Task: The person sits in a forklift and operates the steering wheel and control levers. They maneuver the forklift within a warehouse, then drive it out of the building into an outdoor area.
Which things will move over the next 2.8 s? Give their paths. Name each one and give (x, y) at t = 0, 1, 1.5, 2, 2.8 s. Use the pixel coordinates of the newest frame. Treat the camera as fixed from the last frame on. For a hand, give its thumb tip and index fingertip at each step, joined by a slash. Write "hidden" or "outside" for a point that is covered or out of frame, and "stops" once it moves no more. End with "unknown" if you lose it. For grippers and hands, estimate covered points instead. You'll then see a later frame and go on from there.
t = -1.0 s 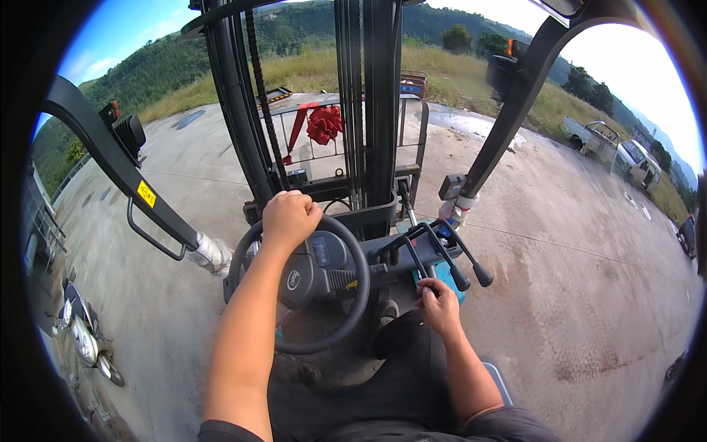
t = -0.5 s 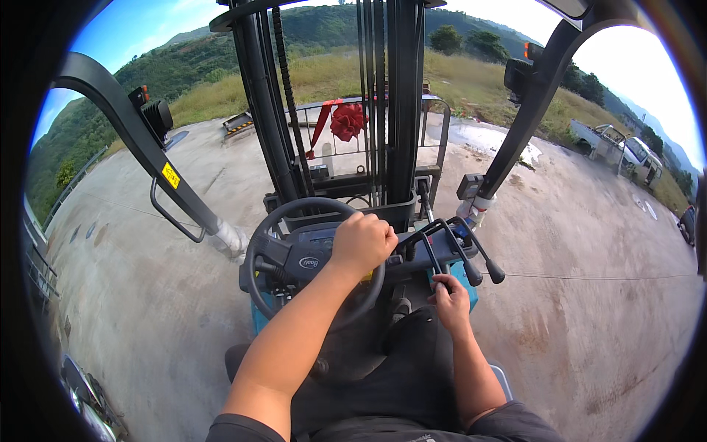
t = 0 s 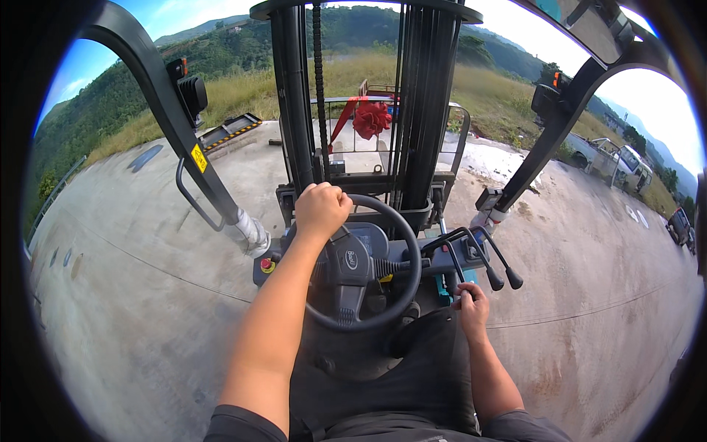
black steering wheel: (351, 263) (362, 189) (378, 180) (376, 166) (368, 161)
black hydraulic control lever: (457, 267) (448, 208) (458, 197) (448, 183) (441, 174)
teal and black forklift: (370, 232) (379, 171) (386, 162) (386, 149) (386, 146)
left hand: (345, 195)/(338, 202) (417, 200)/(412, 202) (354, 150)/(349, 157) (422, 174)/(417, 177) (346, 131)/(342, 137)
right hand: (464, 289)/(457, 285) (452, 225)/(448, 221) (463, 212)/(459, 209) (455, 198)/(450, 195) (445, 188)/(441, 185)

